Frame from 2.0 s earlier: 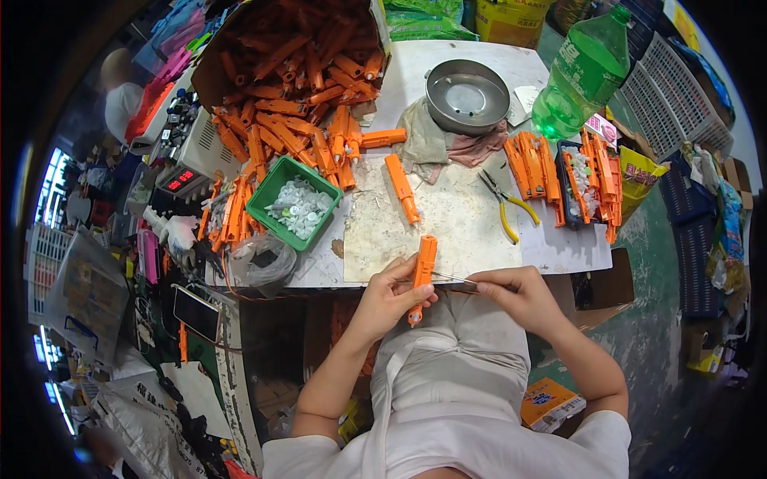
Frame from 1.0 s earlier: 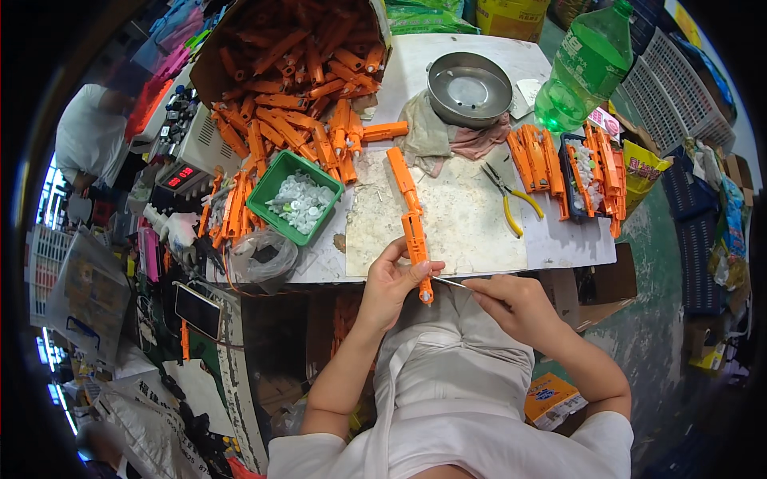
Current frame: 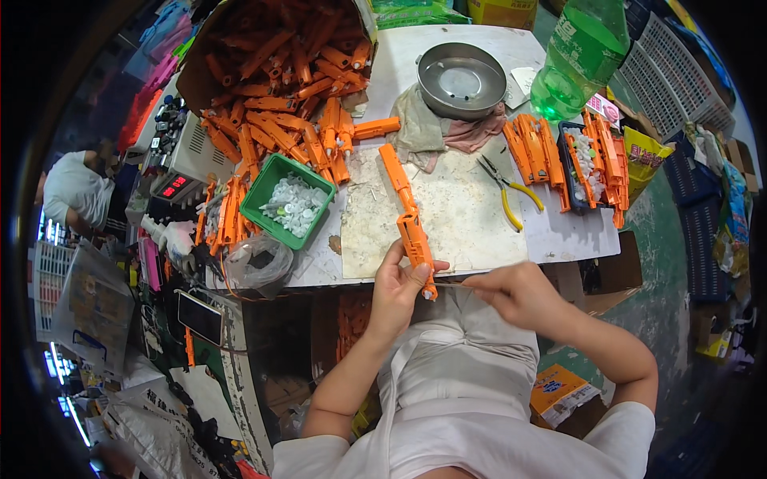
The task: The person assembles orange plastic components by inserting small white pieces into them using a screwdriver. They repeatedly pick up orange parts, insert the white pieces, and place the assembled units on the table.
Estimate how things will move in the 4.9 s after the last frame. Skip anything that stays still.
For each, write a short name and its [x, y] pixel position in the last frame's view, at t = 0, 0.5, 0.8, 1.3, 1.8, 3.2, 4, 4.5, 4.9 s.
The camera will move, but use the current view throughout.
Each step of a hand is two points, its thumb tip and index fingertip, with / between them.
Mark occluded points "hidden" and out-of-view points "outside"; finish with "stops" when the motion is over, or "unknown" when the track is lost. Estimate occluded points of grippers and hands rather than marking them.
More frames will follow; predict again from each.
orange plastic housing: [418, 254] [363, 243] [364, 251] [378, 251] [440, 249] [446, 259] [437, 259] stops
small blue-handled screwdriver: [460, 285] [470, 195] stops
left hand: [427, 263]/[421, 237] [364, 247]/[356, 223] [362, 255]/[355, 229] [377, 255]/[370, 230] [389, 259]/[360, 229] [418, 275]/[417, 255] [422, 277]/[431, 264] [415, 275]/[433, 263] [414, 275]/[433, 265]
right hand: [479, 299]/[464, 286] [486, 216]/[479, 198] [430, 246]/[425, 237] [445, 218]/[441, 207] [451, 262]/[449, 239] [454, 203]/[449, 193] [447, 248]/[446, 239] [435, 246]/[442, 243] [433, 245]/[443, 244]

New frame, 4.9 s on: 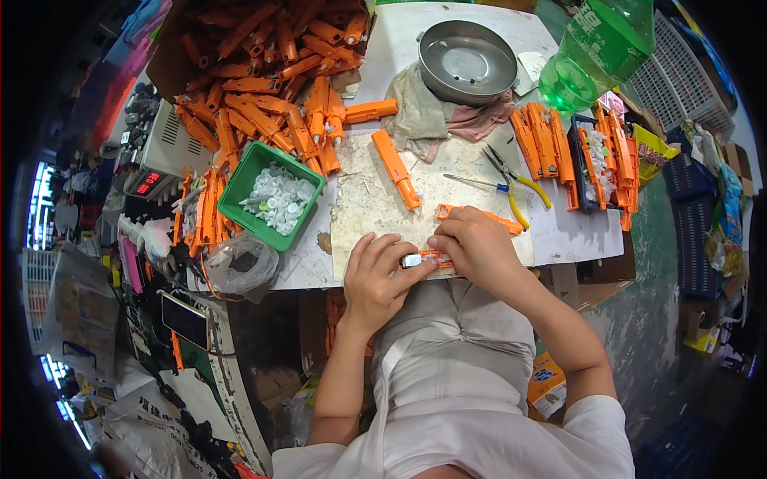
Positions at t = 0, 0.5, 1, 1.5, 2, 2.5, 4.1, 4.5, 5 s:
orange plastic housing: [435, 259] [436, 258] [433, 257] [433, 257] [434, 257] [435, 258] [442, 261] [493, 263] [493, 263]
left hand: [412, 273]/[433, 263] [411, 272]/[433, 262] [411, 272]/[434, 260] [408, 273]/[433, 259] [409, 271]/[434, 259] [413, 271]/[428, 254] [431, 280]/[431, 272] [533, 264]/[540, 258] [598, 171]/[595, 163]
right hand: [433, 242]/[444, 240] [435, 246]/[443, 241] [447, 272]/[444, 249] [447, 271]/[442, 249] [449, 270]/[442, 250] [447, 273]/[443, 245] [442, 297]/[449, 276] [562, 271]/[558, 270] [576, 288]/[574, 287]

